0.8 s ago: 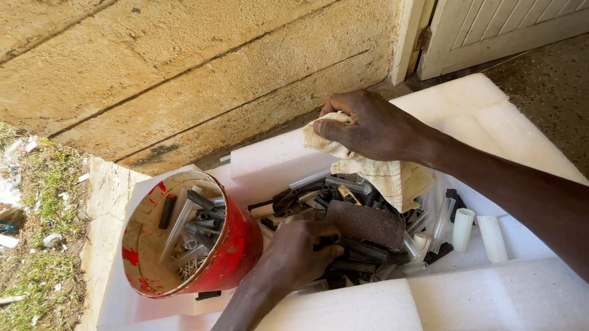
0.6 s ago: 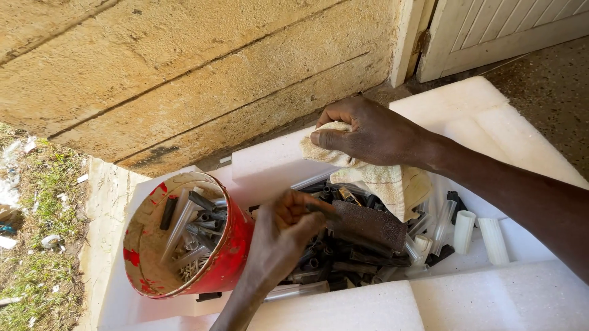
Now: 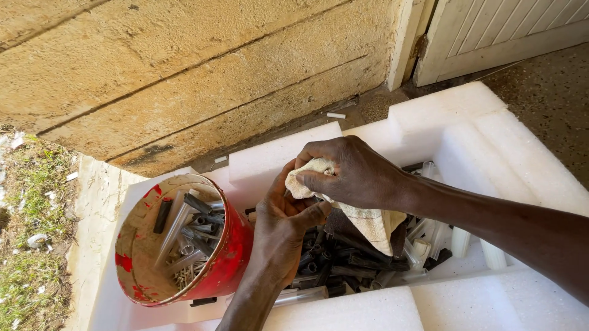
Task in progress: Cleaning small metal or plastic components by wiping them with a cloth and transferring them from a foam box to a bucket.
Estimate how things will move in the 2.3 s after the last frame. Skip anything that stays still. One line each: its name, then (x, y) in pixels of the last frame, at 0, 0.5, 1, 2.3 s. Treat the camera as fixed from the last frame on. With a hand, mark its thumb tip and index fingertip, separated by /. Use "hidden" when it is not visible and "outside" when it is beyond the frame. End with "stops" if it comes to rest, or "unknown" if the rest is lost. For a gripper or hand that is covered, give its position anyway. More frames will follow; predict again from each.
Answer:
cream cloth rag: (364, 215) (359, 194) (341, 231) (372, 167)
short black tube: (313, 199) (309, 180) (295, 177) (166, 254)
left hand: (327, 202)/(308, 159) (333, 193)/(312, 157) (316, 191)/(284, 142) (346, 234)/(344, 209)
right hand: (299, 178)/(299, 176) (296, 158)/(302, 159) (289, 151)/(287, 194) (325, 138)/(312, 124)

